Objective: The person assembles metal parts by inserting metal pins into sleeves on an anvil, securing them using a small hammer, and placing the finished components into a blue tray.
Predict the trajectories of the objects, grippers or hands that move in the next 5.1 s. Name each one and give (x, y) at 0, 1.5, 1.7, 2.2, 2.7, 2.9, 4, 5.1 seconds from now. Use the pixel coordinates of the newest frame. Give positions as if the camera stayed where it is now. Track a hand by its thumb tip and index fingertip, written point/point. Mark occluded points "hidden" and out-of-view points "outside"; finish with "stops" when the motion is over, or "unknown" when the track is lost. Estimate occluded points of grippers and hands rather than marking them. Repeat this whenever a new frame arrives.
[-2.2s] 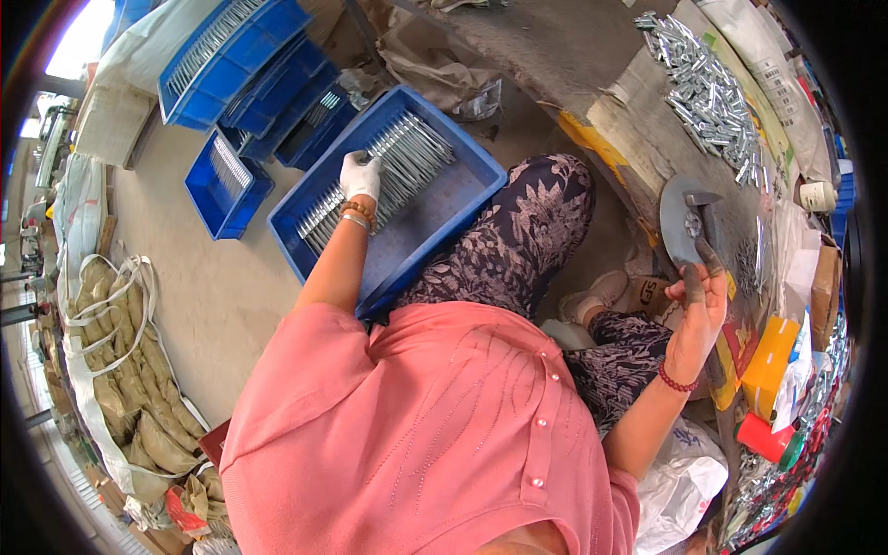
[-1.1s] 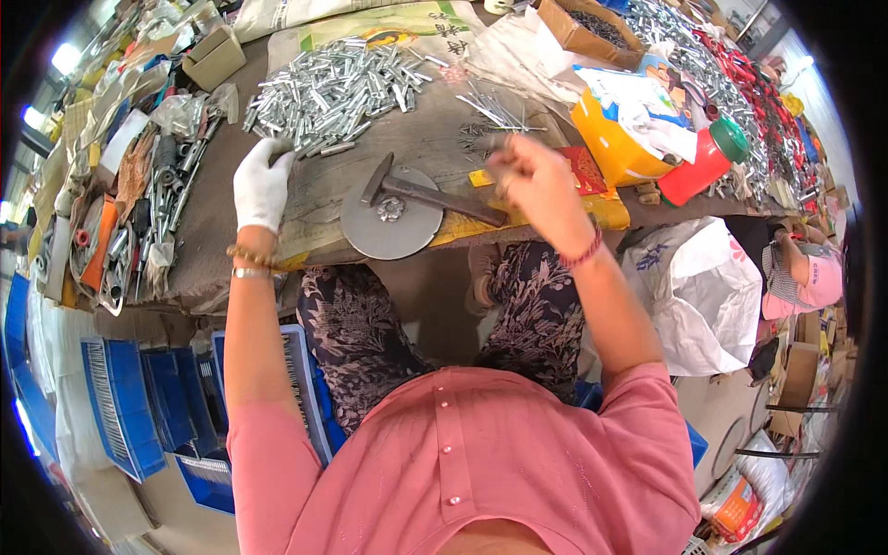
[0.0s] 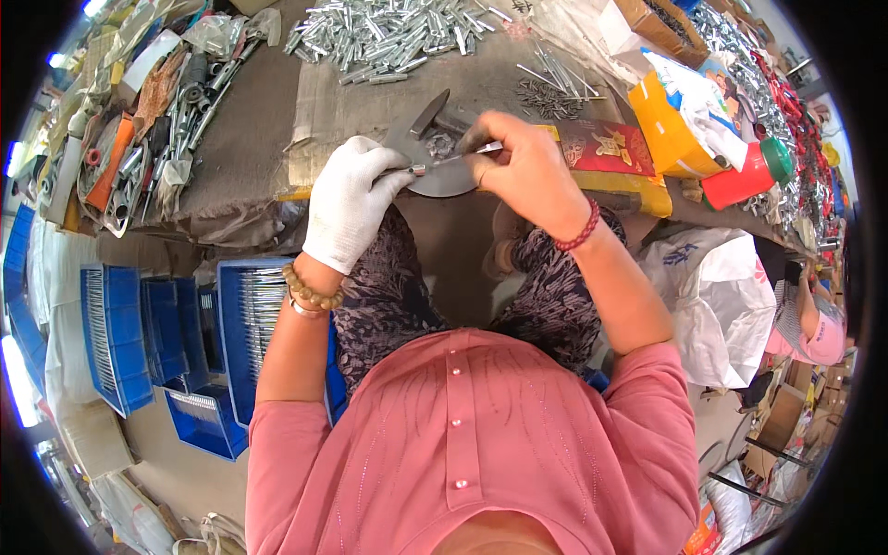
small hammer: (455, 123) (455, 123) (455, 123) (455, 123) (455, 123) (455, 123) (455, 162) (467, 133)
long metal pin: (463, 155) (458, 167) (458, 165) hidden hidden hidden hidden (452, 171)
right hand: (477, 158)/(472, 141) (531, 112)/(535, 103) (529, 108)/(534, 97) (426, 159)/(424, 144) (432, 157)/(424, 126) (414, 173)/(390, 153) (504, 193)/(472, 167) (493, 169)/(483, 151)

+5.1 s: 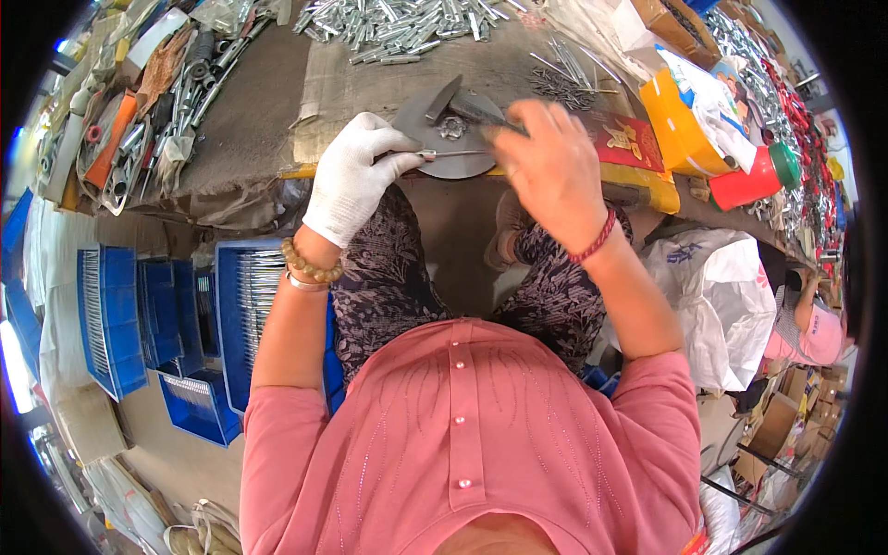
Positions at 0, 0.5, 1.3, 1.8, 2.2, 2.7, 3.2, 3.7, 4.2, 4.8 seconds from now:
silver metal sleeve: (419, 155) (431, 151) (257, 297) hidden hidden hidden hidden hidden hidden hidden
long metal pin: (462, 153) (448, 192) hidden hidden hidden hidden hidden hidden hidden hidden
silver metal sleeve: hidden hidden hidden hidden hidden hidden hidden (377, 105) (429, 148) (419, 155)
left hand: (420, 160)/(415, 153) (408, 177)/(397, 144) (268, 294)/(259, 291) (259, 295)/(248, 304) (212, 233)/(209, 233) (342, 79)/(338, 66) (342, 79)/(352, 60) (377, 116)/(387, 89) (434, 157)/(422, 146) (417, 161)/(410, 151)
right hand: (504, 152)/(495, 133) (461, 226)/(468, 213) (499, 153)/(492, 126) (501, 159)/(491, 133) (502, 182)/(491, 159) (503, 217)/(498, 196) (545, 140)/(536, 116) (555, 58)/(553, 52) (516, 146)/(500, 133) (474, 153)/(472, 153)

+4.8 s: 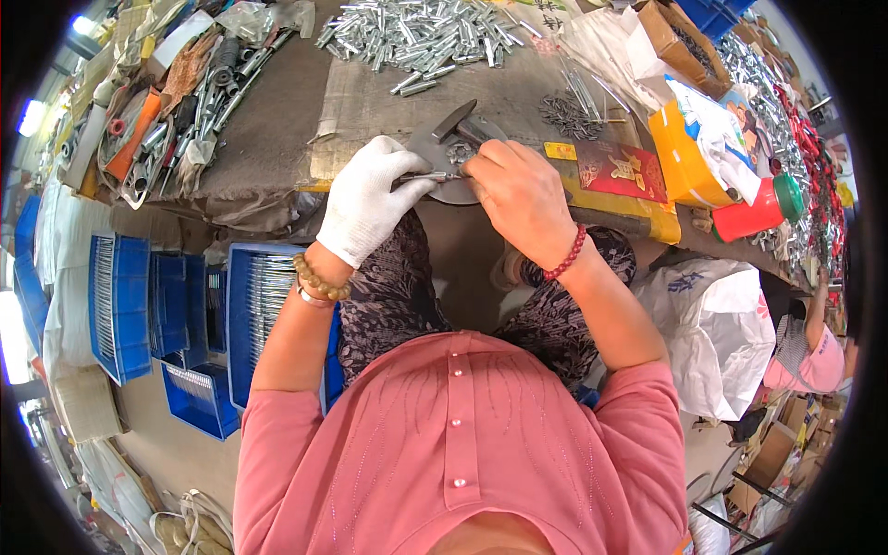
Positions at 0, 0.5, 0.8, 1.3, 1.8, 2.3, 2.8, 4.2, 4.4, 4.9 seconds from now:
long metal pin: (457, 176) (468, 176) (475, 177) hidden hidden hidden hidden hidden hidden hidden
left hand: (425, 184)/(419, 173) (423, 184)/(421, 176) (426, 183)/(424, 175) (433, 187)/(428, 184) (445, 179)/(432, 175) (445, 178)/(433, 174) (451, 175)/(438, 169) (423, 182)/(417, 176) (428, 180)/(426, 171) (429, 185)/(428, 173)
right hand: (479, 179)/(477, 179) (465, 182)/(461, 181) (538, 137)/(535, 129) (559, 128)/(554, 109) (468, 163)/(445, 134) (473, 168)/(455, 133) (471, 162)/(457, 136) (454, 168)/(437, 142) (459, 162)/(452, 130) (456, 165)/(442, 135)

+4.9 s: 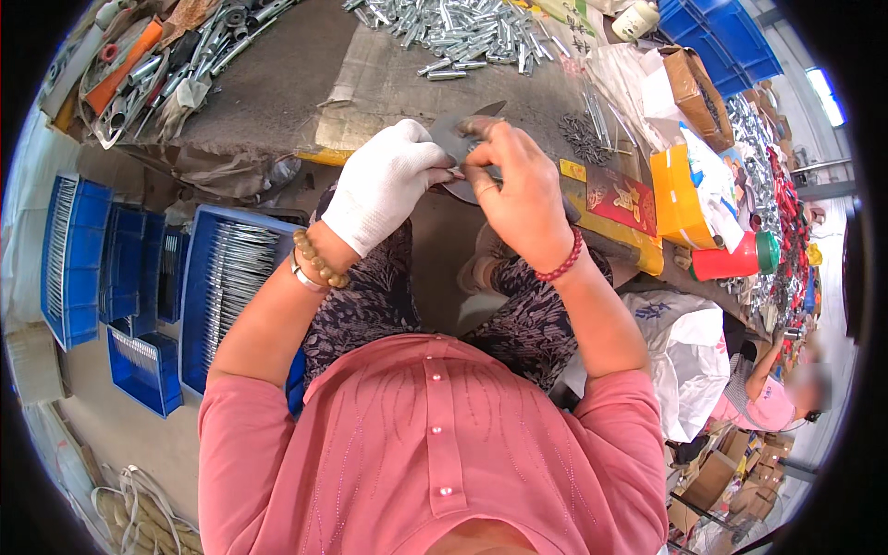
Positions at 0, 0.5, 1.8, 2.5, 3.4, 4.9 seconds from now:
small hammer: (497, 117) (497, 117) (506, 188) (530, 149) stops
silver metal sleeve: (451, 172) (442, 163) (442, 168) (441, 172) (326, 196) hidden
long metal pin: hidden hidden hidden (480, 189) (356, 248) hidden
left hand: (440, 178)/(442, 165) (434, 170)/(436, 159) (436, 175)/(435, 164) (432, 178)/(437, 165) (335, 218)/(312, 186) (438, 83)/(428, 71)
right hand: (475, 163)/(472, 131) (470, 165)/(460, 143) (538, 226)/(530, 190) (505, 207)/(513, 196) (441, 272)/(434, 232) (461, 286)/(456, 266)

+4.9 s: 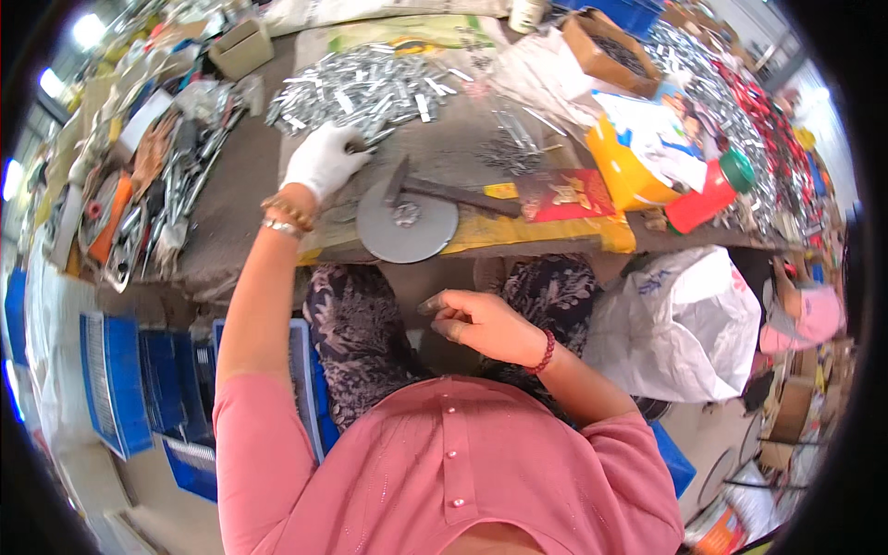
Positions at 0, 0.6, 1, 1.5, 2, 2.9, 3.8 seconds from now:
silver metal sleeve: hidden (322, 194) (353, 219) (370, 214) (376, 232) (386, 233) (382, 228)
long metal pin: hidden hidden (533, 121) (444, 217) (411, 230) (409, 229) (429, 223)
left hand: (363, 157)/(354, 149) (319, 202)/(311, 195) (350, 217)/(352, 200) (371, 221)/(367, 214) (376, 238)/(371, 229) (381, 237)/(379, 230) (385, 238)/(379, 232)
right hand: (438, 327)/(431, 311) (545, 134)/(547, 116) (527, 137)/(532, 123) (440, 219)/(440, 205) (438, 230)/(438, 230) (430, 223)/(427, 223) (725, 112)/(688, 39)

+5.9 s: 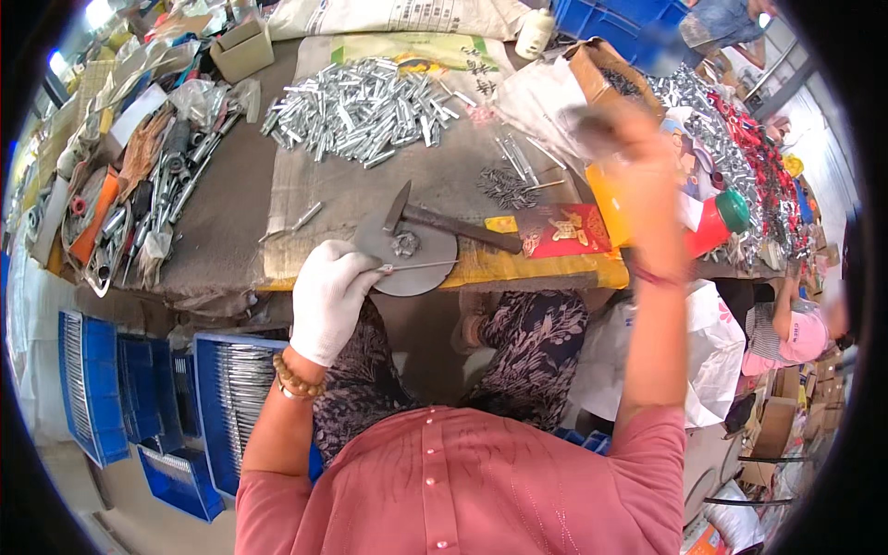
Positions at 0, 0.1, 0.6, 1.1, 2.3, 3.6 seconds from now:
long metal pin: (426, 265) (429, 265) (428, 265) hidden hidden (419, 292)
right hand: (582, 162)/(568, 153) (528, 170)/(527, 161) (483, 169)/(488, 164) (409, 261)/(412, 256) (448, 238)/(447, 229) (445, 309)/(454, 298)

